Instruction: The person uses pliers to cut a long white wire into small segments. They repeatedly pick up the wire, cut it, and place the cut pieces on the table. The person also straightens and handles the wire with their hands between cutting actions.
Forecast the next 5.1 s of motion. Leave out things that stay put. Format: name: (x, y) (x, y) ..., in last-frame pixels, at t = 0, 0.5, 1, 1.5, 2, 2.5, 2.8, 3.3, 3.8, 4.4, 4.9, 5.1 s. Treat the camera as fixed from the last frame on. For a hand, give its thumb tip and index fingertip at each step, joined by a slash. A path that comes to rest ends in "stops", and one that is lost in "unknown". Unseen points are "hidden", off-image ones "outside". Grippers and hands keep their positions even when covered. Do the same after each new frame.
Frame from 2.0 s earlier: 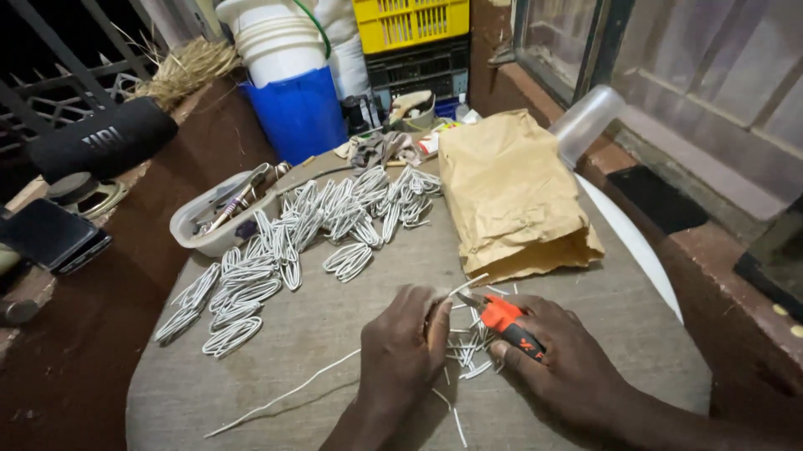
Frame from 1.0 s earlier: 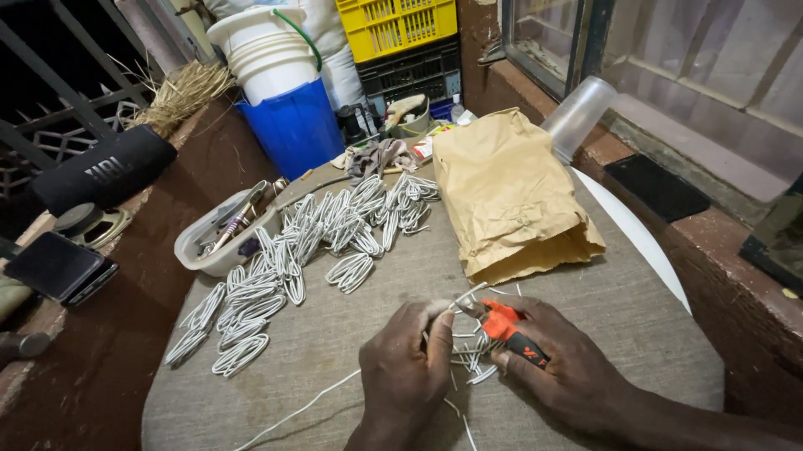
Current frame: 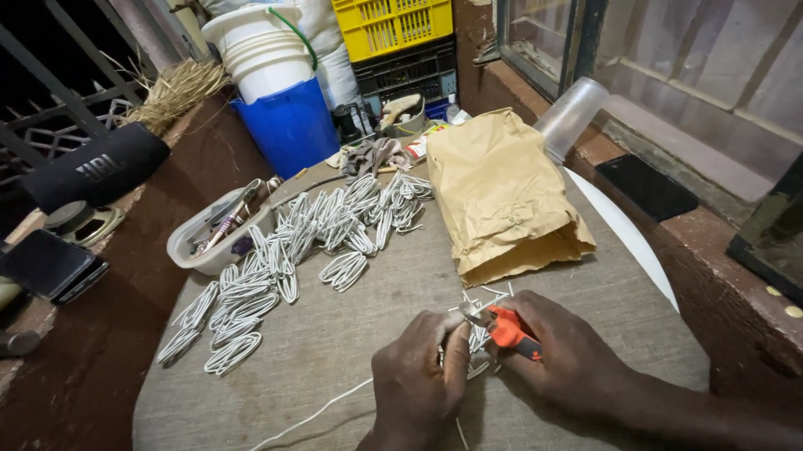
long white wire: (353, 391) (354, 381) (338, 376) (354, 385) (371, 386) (366, 389) (362, 390) (347, 389) (344, 401) (453, 313) (354, 420) (343, 401)
left hand: (464, 328)/(465, 324) (473, 337)/(472, 334) (444, 321)/(443, 299) (460, 327)/(449, 305) (466, 329)/(469, 311) (460, 329)/(461, 338) (457, 334)/(459, 311) (446, 343)/(464, 321) (441, 327)/(451, 308) (460, 334)/(465, 327) (465, 338)/(465, 323) (461, 335)/(468, 320)
right hand: (493, 350)/(497, 336) (488, 357)/(508, 360) (506, 356)/(515, 330) (502, 358)/(507, 326) (496, 356)/(506, 293) (486, 354)/(496, 328) (484, 339)/(518, 337) (484, 362)/(510, 389) (520, 369)/(510, 357) (488, 356)/(492, 328) (490, 341)/(513, 335) (479, 355)/(504, 360)

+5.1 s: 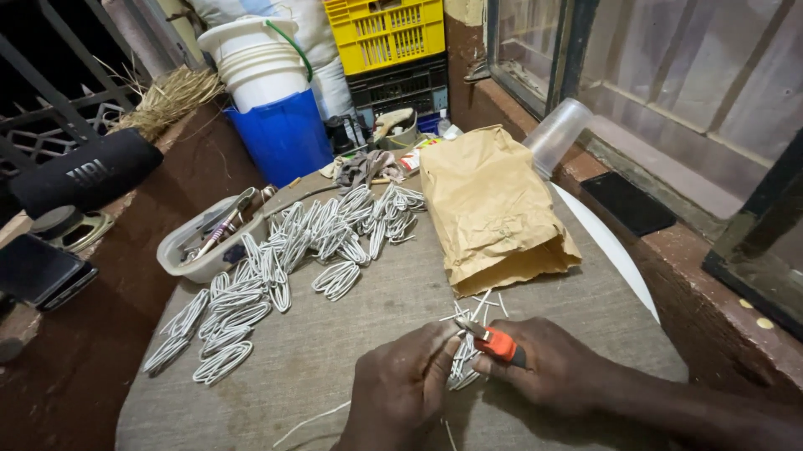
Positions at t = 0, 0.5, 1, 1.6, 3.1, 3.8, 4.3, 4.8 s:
long white wire: (339, 408) (346, 418) (447, 317) (455, 332) (458, 331) (450, 314) (455, 316) (455, 329)
left hand: (455, 343)/(462, 328) (440, 353)/(465, 336) (437, 342)/(455, 323) (451, 343)/(456, 347) (451, 346)/(467, 329) (442, 335)/(458, 350) (451, 340)/(461, 344) (455, 341)/(472, 340)
right hand: (472, 363)/(495, 368) (474, 359)/(501, 376) (487, 364)/(497, 355) (488, 358)/(490, 358) (486, 374)/(490, 390) (505, 374)/(494, 347) (495, 366)/(504, 340) (488, 359)/(497, 334)

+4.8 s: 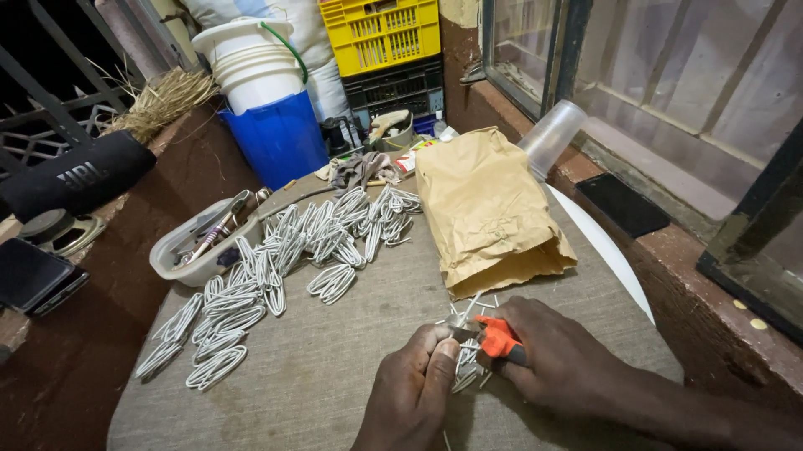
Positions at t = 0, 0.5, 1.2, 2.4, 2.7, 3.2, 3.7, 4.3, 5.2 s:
orange-handled cutting pliers: (497, 338) (492, 359) (498, 352) (500, 341) (505, 329) (502, 339) (504, 343) (510, 332) (495, 347)
long white wire: (452, 332) (455, 338) (431, 325) (458, 330) (455, 334) (447, 327) (448, 322) (451, 325) (462, 335)
left hand: (452, 345)/(469, 343) (449, 347)/(467, 353) (423, 349)/(450, 342) (456, 344)/(462, 372) (451, 343)/(472, 341) (442, 342)/(458, 337) (451, 338)/(466, 356) (453, 337)/(473, 348) (458, 346)/(471, 363)
right hand: (485, 362)/(495, 337) (476, 387)/(495, 397) (516, 388)/(487, 378) (484, 359)/(505, 349) (499, 346)/(503, 334) (482, 363)/(502, 379) (490, 367)/(502, 354) (492, 345)/(499, 335) (483, 368)/(488, 349)

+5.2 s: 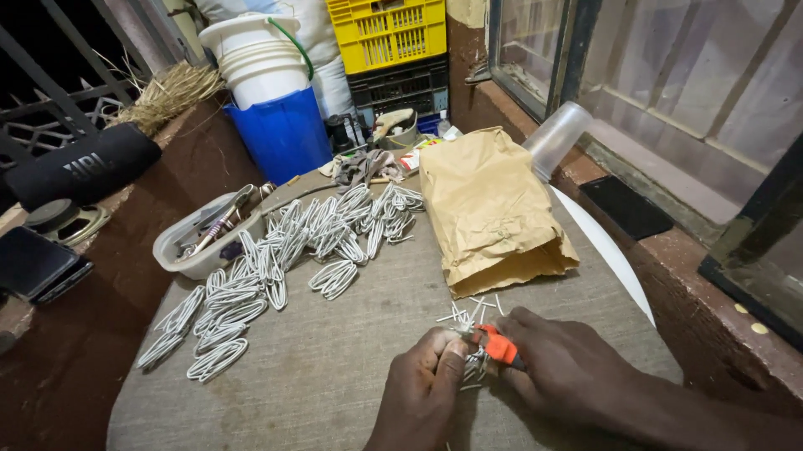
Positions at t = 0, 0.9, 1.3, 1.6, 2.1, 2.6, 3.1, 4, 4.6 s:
orange-handled cutting pliers: (498, 346) (498, 340) (501, 330) (501, 326) (500, 343) (497, 346) (496, 345) (501, 342) (508, 347)
long white wire: (465, 333) (460, 329) (457, 328) (444, 338) (445, 329) (452, 343) (460, 341) (464, 337) hidden
left hand: (462, 343)/(474, 361) (454, 343)/(478, 341) (457, 340)/(475, 351) (442, 352)/(467, 351) (443, 340)/(458, 349) (458, 349)/(463, 358) (459, 347)/(471, 359) (462, 344)/(474, 359) (442, 345)/(445, 347)
right hand: (486, 367)/(491, 348) (484, 359)/(483, 329) (479, 349)/(482, 352) (490, 346)/(480, 343) (514, 374)/(503, 343) (504, 376)/(496, 314) (503, 374)/(499, 346) (494, 361)/(502, 346) (509, 377)/(509, 377)

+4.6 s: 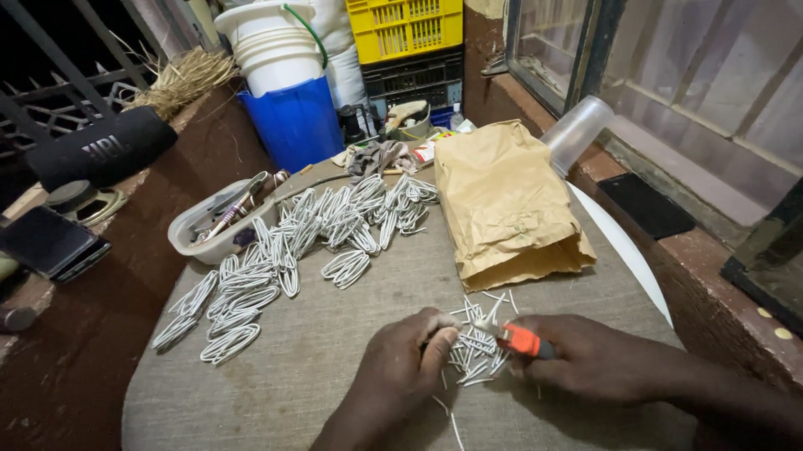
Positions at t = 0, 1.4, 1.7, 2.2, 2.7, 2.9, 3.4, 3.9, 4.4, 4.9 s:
orange-handled cutting pliers: (521, 340) (550, 261) (598, 239) (601, 236) (637, 202) (585, 240) (538, 284) (549, 285) (547, 323) (545, 322)
pile of short white wire pieces: (477, 346) (489, 343) (495, 337) (511, 339) (465, 342) (470, 347) (465, 354) stops
left hand: (454, 335)/(457, 337) (499, 432)/(478, 325) (497, 355)/(481, 294) (531, 375)/(507, 332) (595, 433)/(598, 397) (593, 445)/(577, 404) (388, 286)/(404, 287) (331, 270)/(341, 269) (333, 277)/(335, 254) (323, 266)/(331, 267)
right hand: (520, 369)/(521, 369) (544, 280)/(525, 285) (591, 239)/(576, 270) (591, 237)/(577, 266) (633, 205)/(613, 221) (577, 247)/(546, 251) (537, 288)/(521, 303) (543, 277)/(527, 311) (525, 320)/(571, 320) (522, 321)/(564, 317)

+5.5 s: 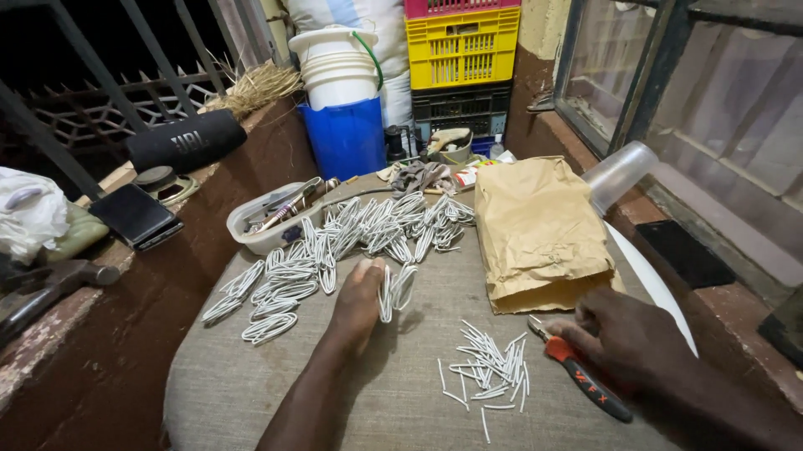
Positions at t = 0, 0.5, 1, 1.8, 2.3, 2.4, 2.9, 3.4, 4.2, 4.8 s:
folded white wire bundle: (403, 288) (415, 288) (443, 275) (441, 284) (442, 290) (438, 288) (448, 295) (442, 303) (436, 342) (450, 336)
small folded white wire bundle: (385, 294) (393, 297) (380, 294) (358, 289) stops
left hand: (379, 262)/(397, 276) (386, 264)/(394, 282) (362, 276)/(367, 286) (436, 306)/(440, 299) (434, 320)/(430, 274) (425, 304)/(425, 268) (448, 320)/(440, 263) (412, 300)/(439, 275) (394, 279)/(408, 326) (391, 275)/(429, 300)
right hand: (557, 326)/(586, 328) (401, 302)/(405, 302) (436, 272)/(430, 285) (438, 272)/(433, 302) (447, 280)/(442, 305) (444, 281)/(438, 316) (425, 310)/(430, 318) (417, 315)/(429, 332) (421, 380)/(447, 375) (437, 371)/(457, 369)

